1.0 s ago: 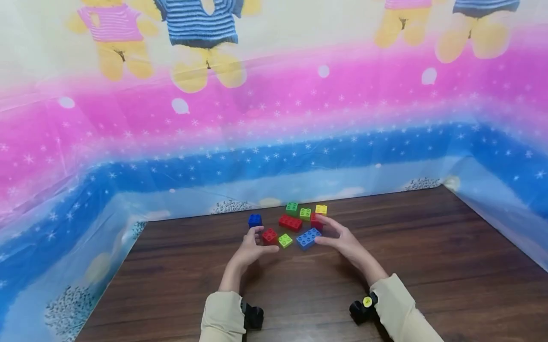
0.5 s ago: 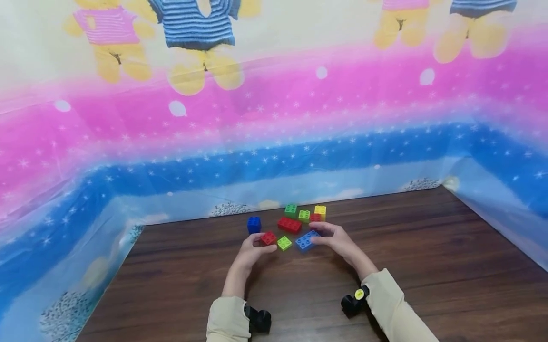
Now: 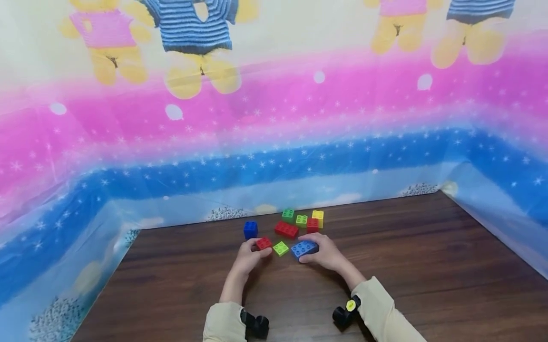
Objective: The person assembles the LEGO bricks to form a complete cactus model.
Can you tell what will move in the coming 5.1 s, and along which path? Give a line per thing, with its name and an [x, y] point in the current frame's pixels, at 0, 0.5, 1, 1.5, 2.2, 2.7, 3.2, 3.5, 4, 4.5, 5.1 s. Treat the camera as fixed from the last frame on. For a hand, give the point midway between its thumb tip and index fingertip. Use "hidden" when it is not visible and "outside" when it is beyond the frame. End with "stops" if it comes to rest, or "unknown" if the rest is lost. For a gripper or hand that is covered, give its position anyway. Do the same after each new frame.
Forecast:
small red square brick: [264, 245] [261, 247] [273, 254] [288, 259] [287, 257] [287, 257] [287, 256] [288, 259] [289, 262] stops
long light blue brick: [304, 249] [306, 251] [314, 241] [315, 241] [315, 240] [314, 232] [301, 239] [297, 243] [295, 247] stops
left hand: [264, 241] [261, 242] [270, 248] [284, 252] stops
right hand: [293, 244] [295, 247] [300, 235] [300, 234] [300, 233] [298, 226] [286, 234] [282, 239] [281, 243] stops

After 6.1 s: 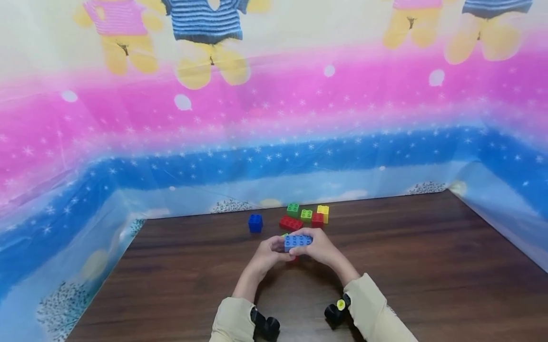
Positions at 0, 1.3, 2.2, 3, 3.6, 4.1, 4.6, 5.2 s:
right hand: [284, 239] [303, 212] [294, 201] [295, 205] stops

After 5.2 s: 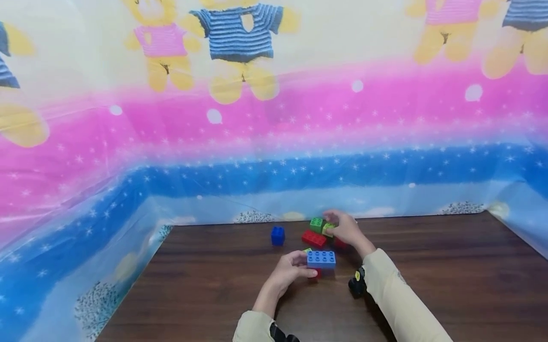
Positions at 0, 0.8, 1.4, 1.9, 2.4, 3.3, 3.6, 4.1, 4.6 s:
lime green square brick: [328, 229] [327, 222] [319, 226] [315, 240] [316, 250] stops
right hand: [317, 219] [318, 214] [308, 218] [303, 230] [303, 240] [302, 243] stops

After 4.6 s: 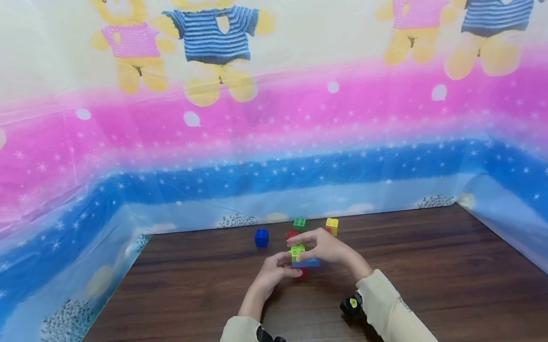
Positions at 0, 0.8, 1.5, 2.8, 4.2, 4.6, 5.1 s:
right hand: [285, 246] [286, 246] [286, 246] [286, 245] [317, 221] [305, 227] [298, 227]

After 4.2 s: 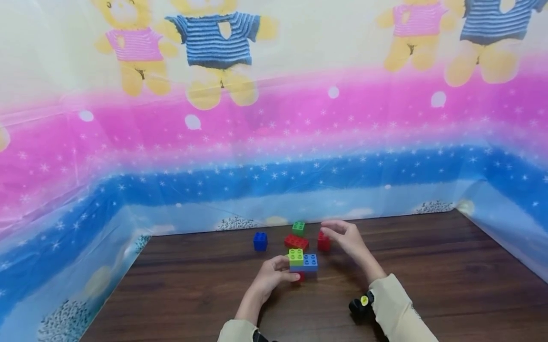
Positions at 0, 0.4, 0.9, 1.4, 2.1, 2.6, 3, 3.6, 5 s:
long red brick: [296, 242] [296, 242] [296, 242] [296, 242] [296, 242] [295, 241] [296, 241] [296, 243] [290, 232]
right hand: [315, 224] [303, 230] [297, 230] [293, 230] [289, 233] [291, 235] [293, 237] [293, 236] [287, 226]

